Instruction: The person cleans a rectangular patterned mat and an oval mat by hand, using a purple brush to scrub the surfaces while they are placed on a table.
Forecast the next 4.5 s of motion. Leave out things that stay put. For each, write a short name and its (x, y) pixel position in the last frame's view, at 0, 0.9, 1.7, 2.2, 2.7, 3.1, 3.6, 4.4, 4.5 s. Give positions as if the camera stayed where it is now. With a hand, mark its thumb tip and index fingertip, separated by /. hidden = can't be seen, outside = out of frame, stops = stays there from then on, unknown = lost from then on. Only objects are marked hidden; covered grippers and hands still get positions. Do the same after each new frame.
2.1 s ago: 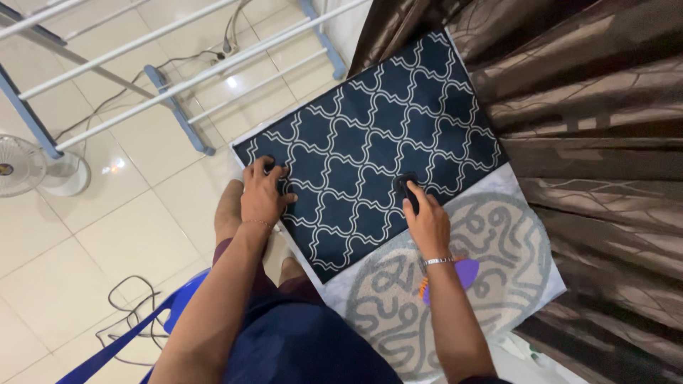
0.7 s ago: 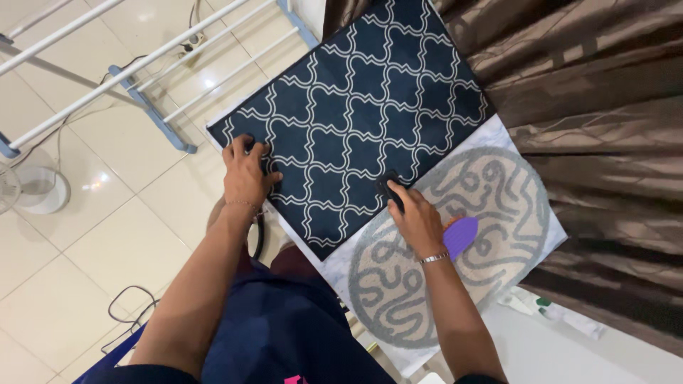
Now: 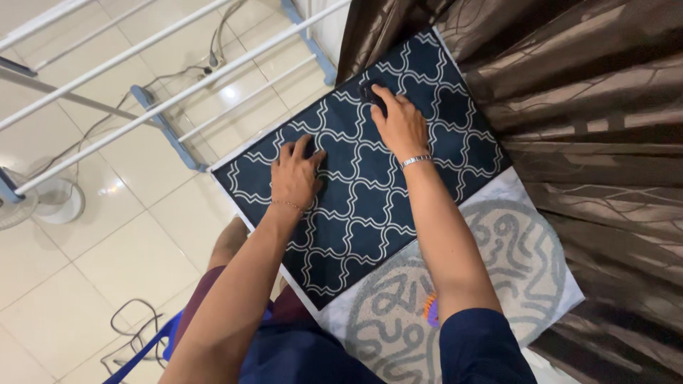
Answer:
black handheld brush: (372, 97) (410, 143) (377, 182) (405, 171) (428, 198) (444, 149) (431, 75) (404, 116) (416, 117)
left hand: (318, 183)/(324, 153) (317, 182)/(327, 152) (317, 179)/(326, 151) (314, 189)/(324, 160) (321, 173)/(330, 147) (323, 166)/(331, 141) (324, 174)/(333, 145) stops
right hand: (373, 109)/(374, 87) (412, 155)/(415, 133) (376, 193)/(377, 171) (404, 184)/(408, 163) (426, 208)/(430, 187) (440, 159)/(447, 137) (429, 85)/(433, 65) (404, 126)/(406, 105) (417, 131)/(419, 111)

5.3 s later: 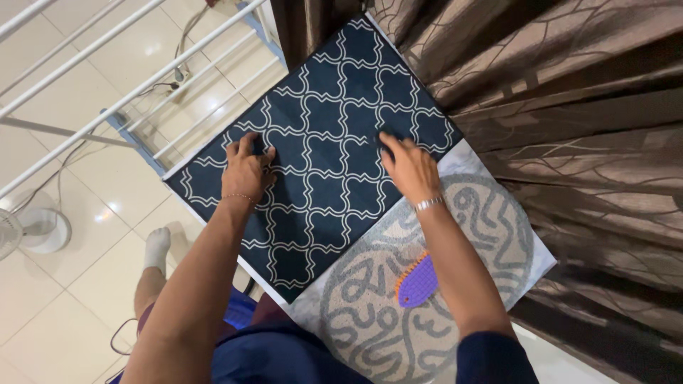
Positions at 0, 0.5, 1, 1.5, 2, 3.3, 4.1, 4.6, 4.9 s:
black handheld brush: (382, 145) (388, 154) (386, 86) (397, 155) (389, 89) (358, 61) (243, 187) (355, 230) (404, 168)
left hand: (274, 180)/(278, 154) (273, 182)/(278, 151) (273, 176)/(277, 150) (275, 178)/(278, 146) (277, 177)/(280, 145) (270, 182)/(272, 150) (221, 212)/(204, 197) (213, 210)/(199, 196) (211, 213)/(198, 198)
right hand: (384, 156)/(382, 137) (387, 167)/(387, 146) (385, 96)/(389, 76) (396, 164)/(398, 143) (388, 98)/(391, 79) (348, 67)/(360, 52) (243, 202)/(235, 181) (362, 241)/(352, 222) (404, 176)/(402, 160)

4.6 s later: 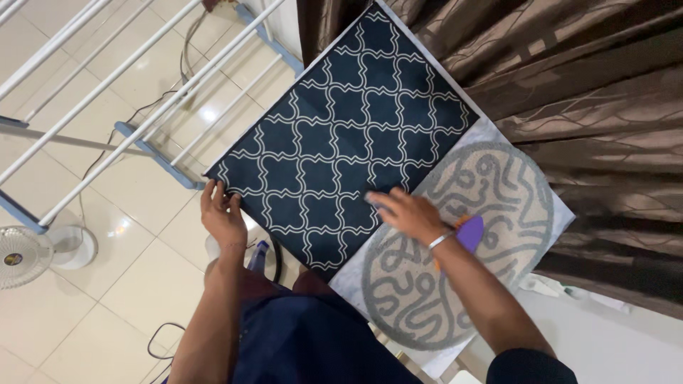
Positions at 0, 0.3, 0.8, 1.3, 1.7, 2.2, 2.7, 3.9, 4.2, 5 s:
black handheld brush: (375, 203) (418, 137) (292, 166) (267, 169) (296, 244) (275, 191) (292, 187) (297, 157) (312, 188) (310, 144)
left hand: (236, 195)/(222, 182) (235, 198)/(221, 184) (262, 228)/(239, 204) (269, 233)/(247, 207) stops
right hand: (382, 213)/(370, 196) (419, 145)/(416, 129) (295, 175)/(289, 155) (272, 181)/(265, 162) (302, 259)/(288, 240) (279, 203)/(273, 183) (292, 198)/(286, 178) (298, 171)/(294, 152) (315, 197)/(308, 178) (312, 153)/(307, 133)

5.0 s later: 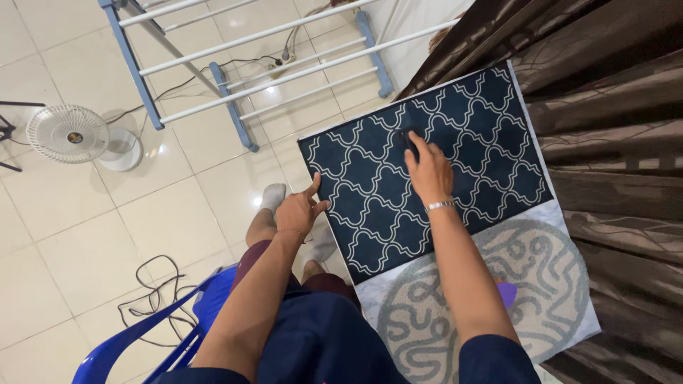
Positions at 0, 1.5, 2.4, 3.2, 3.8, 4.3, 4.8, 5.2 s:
black handheld brush: (410, 143) (391, 227) (441, 168) (424, 165) (438, 184) (475, 167) (469, 145) (466, 133)
left hand: (329, 205)/(320, 175) (329, 204)/(317, 174) (333, 203)/(322, 172) (334, 199)/(321, 170) (332, 200)/(320, 172) (352, 193)/(356, 174) (374, 202)/(371, 164) (380, 210)/(372, 162)
right hand: (408, 151)/(412, 132) (392, 235)/(391, 214) (436, 177)/(442, 160) (415, 176)/(427, 158) (435, 192)/(442, 174) (464, 174)/(494, 153) (463, 162)/(472, 137) (458, 144)/(471, 126)

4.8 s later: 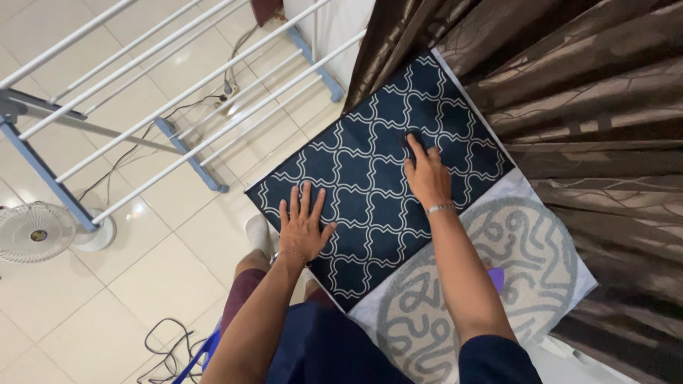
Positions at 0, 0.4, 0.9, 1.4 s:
black handheld brush: (410, 145) (402, 136) (375, 173) (428, 149)
right hand: (409, 163)/(411, 136) (398, 148)/(405, 127) (373, 187)/(376, 164) (425, 161)/(432, 141)

